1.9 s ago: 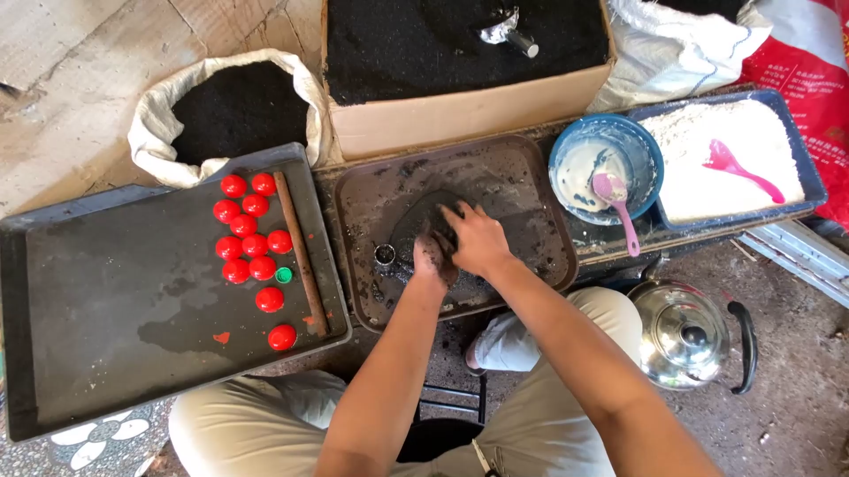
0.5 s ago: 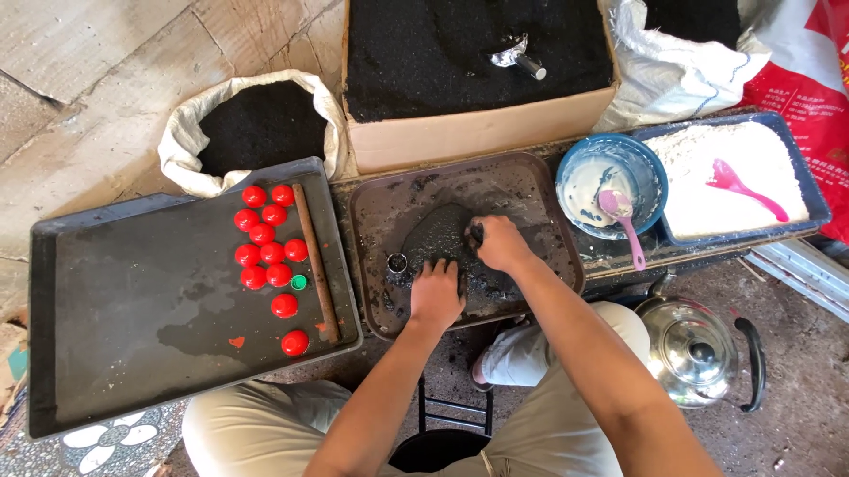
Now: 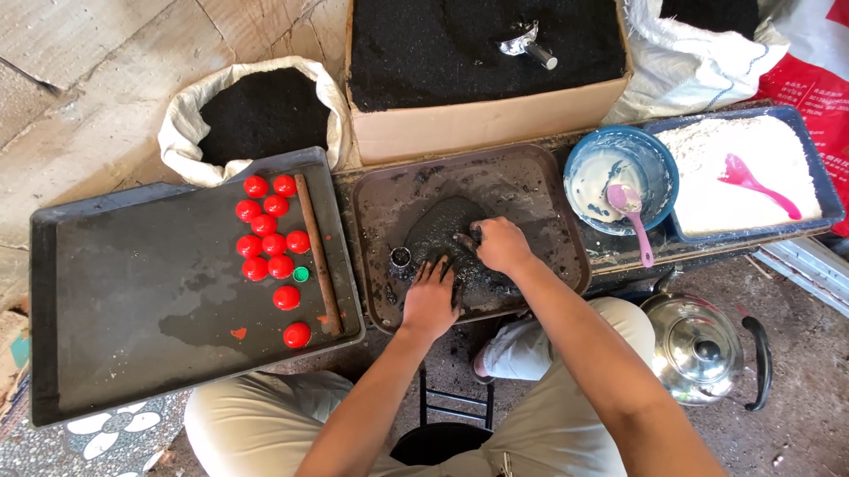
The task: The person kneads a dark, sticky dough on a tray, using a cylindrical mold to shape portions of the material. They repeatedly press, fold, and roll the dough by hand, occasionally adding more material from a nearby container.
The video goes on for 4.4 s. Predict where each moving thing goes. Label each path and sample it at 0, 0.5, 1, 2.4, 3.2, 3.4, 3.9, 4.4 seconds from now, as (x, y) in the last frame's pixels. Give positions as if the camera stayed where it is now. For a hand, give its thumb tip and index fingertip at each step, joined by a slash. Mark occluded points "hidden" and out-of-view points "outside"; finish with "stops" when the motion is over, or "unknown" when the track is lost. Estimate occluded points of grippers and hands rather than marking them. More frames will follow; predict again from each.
small lump of dark dough: (474, 237) (478, 226) (470, 235) (430, 223) (413, 251) (411, 254) (410, 255) (417, 246)
left hand: (459, 291)/(451, 271) (414, 269)/(378, 257) (408, 274)/(384, 260) (420, 268)/(396, 251) (419, 274)/(391, 248) (410, 267)/(391, 249) (407, 266)/(397, 247) (395, 269)/(393, 247)
right hand: (468, 240)/(478, 245) (464, 242)/(476, 234) (463, 245)/(471, 244) (434, 239)/(418, 221) (402, 252)/(397, 233) (411, 268)/(395, 239) (409, 265)/(398, 245) (413, 253)/(411, 232)

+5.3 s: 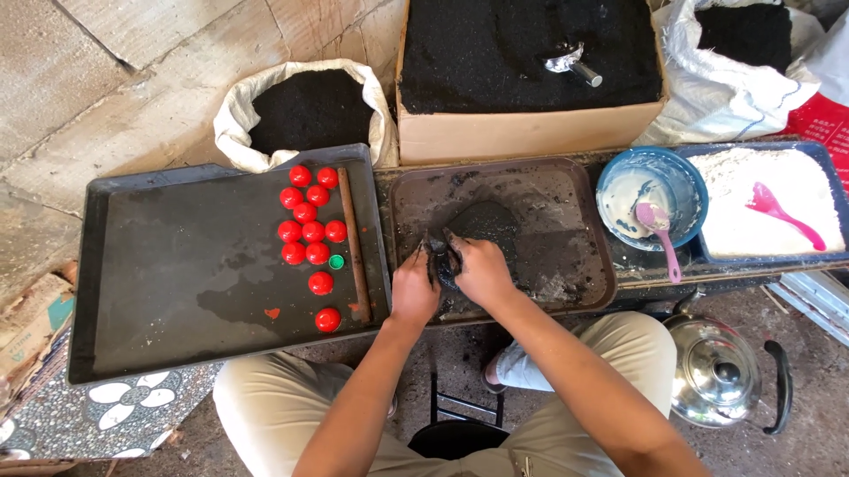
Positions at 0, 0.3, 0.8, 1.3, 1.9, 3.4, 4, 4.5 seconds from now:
left hand: (434, 277)/(425, 251) (430, 275)/(424, 254) (439, 258)/(438, 252) (432, 257)/(433, 249) (423, 268)/(429, 254) (418, 265)/(429, 254) (424, 265)/(434, 271) (422, 260)/(425, 249)

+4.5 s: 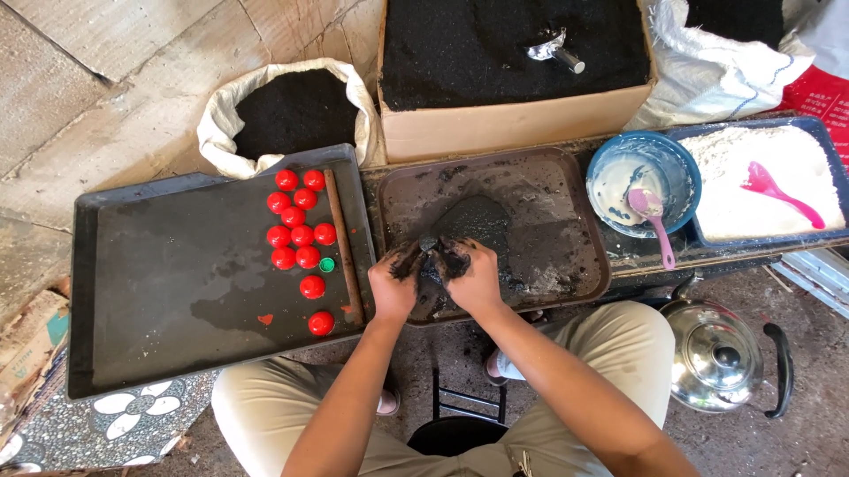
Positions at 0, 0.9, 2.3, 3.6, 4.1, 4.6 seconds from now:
left hand: (413, 259)/(415, 248) (412, 255)/(416, 226) (412, 267)/(421, 249) (421, 262)/(419, 248) (412, 252)/(411, 235) (410, 267)/(408, 255)
right hand: (440, 258)/(440, 254) (436, 255)/(440, 253) (440, 259)/(443, 250) (441, 256)/(438, 246) (428, 255)/(419, 236) (444, 255)/(444, 246)

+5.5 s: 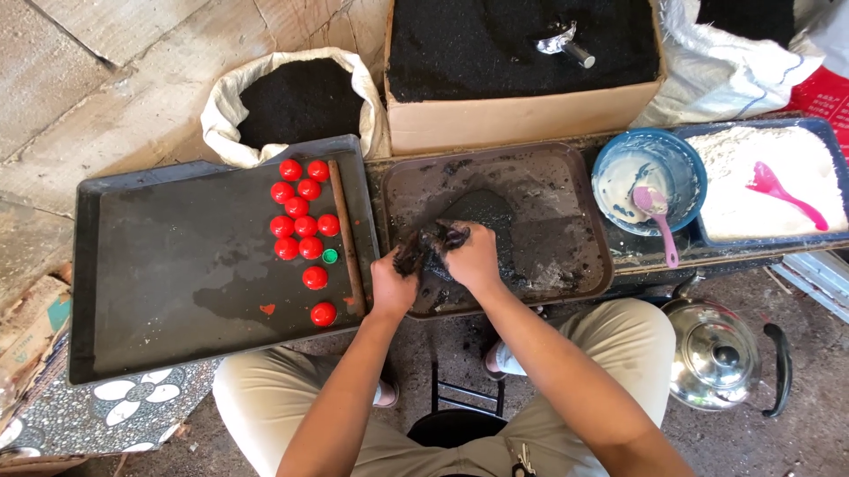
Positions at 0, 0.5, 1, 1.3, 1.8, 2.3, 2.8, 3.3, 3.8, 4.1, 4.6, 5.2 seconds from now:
small lump of dark dough: (450, 237) (448, 237) (446, 238) (450, 240) (447, 241) (450, 247) (449, 252) (444, 265) (440, 253) stops
left hand: (410, 262)/(412, 260) (415, 253)/(417, 253) (423, 251)/(421, 250) (416, 256)/(418, 254) (419, 257)/(417, 248) (413, 261)/(419, 254) (410, 260)/(419, 251) (420, 258)/(425, 246) (423, 267)/(423, 262) (431, 260)/(427, 255) (411, 260)/(418, 260) (401, 255)/(410, 249)
right hand: (433, 242)/(442, 244) (431, 242)/(435, 239) (441, 246)/(442, 240) (445, 248)/(446, 236) (443, 246)/(439, 228) (444, 249)/(437, 233) (437, 245)/(433, 228) (427, 253)/(426, 235) (434, 254)/(432, 242) (441, 256)/(435, 246) (440, 257)/(442, 254) (436, 250)/(436, 253)

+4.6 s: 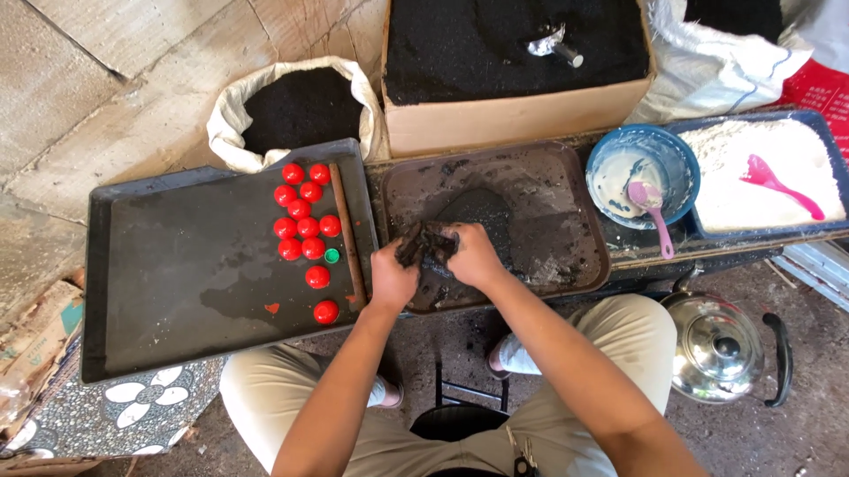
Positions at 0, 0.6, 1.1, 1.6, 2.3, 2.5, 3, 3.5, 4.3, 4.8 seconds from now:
metal cylindrical mold: (424, 242) (418, 241) (429, 242) (445, 240) (471, 243) (459, 257) (426, 280) (429, 279) (431, 273) (431, 281)
small lump of dark dough: (442, 245) (436, 243) (446, 236) (482, 236) (514, 243) (499, 254) (438, 282) (443, 276) stops
left hand: (409, 255)/(416, 255) (400, 249)/(408, 244) (417, 260)/(420, 241) (419, 271)/(412, 250) (440, 264)/(442, 260) (429, 279)/(427, 276) (425, 299)/(413, 276) (449, 286)/(412, 258) (429, 274)/(426, 245) (437, 292)/(435, 269)
right hand: (437, 251)/(440, 248) (433, 243)/(433, 246) (432, 242)/(434, 225) (471, 232)/(483, 221) (510, 242)/(520, 235) (483, 252)/(497, 238) (424, 284)/(425, 267) (436, 281)/(426, 264) (440, 269)/(440, 257) (448, 282)/(441, 263)

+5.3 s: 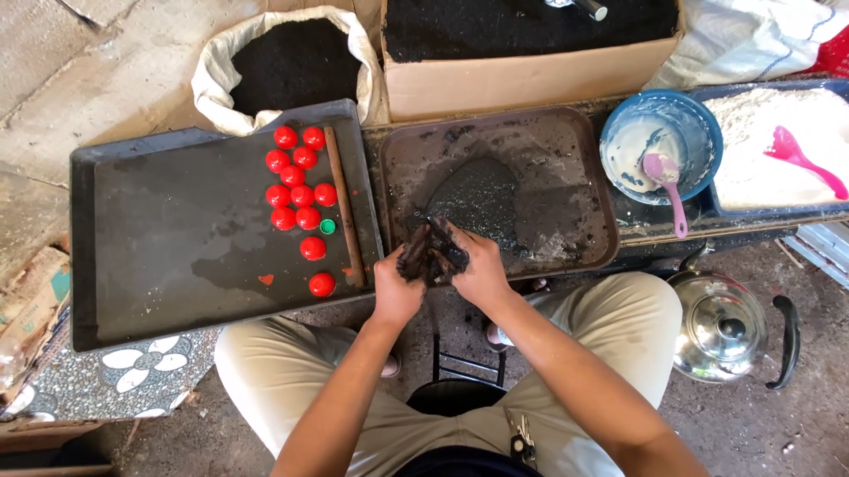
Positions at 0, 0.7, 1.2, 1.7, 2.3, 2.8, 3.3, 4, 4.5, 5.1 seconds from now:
small lump of dark dough: (447, 254) (447, 258) (447, 256) (448, 248) (445, 258) (440, 262) (440, 263) (443, 246) (440, 246) (440, 238)
left hand: (417, 264)/(423, 261) (426, 255)/(429, 246) (424, 255)/(430, 244) (441, 260)/(432, 242) (434, 267)/(418, 232) (438, 268)/(422, 237) (438, 264)/(422, 238) (436, 273)/(418, 242) (434, 274)/(416, 247) (435, 261)/(423, 248)
right hand: (442, 252)/(435, 225) (441, 250)/(432, 235) (438, 251)/(431, 239) (448, 249)/(443, 240) (440, 256)/(432, 244) (446, 287)/(437, 252) (448, 291)/(438, 248) (436, 256)/(439, 241) (424, 249)/(428, 244) (428, 239)/(433, 226)

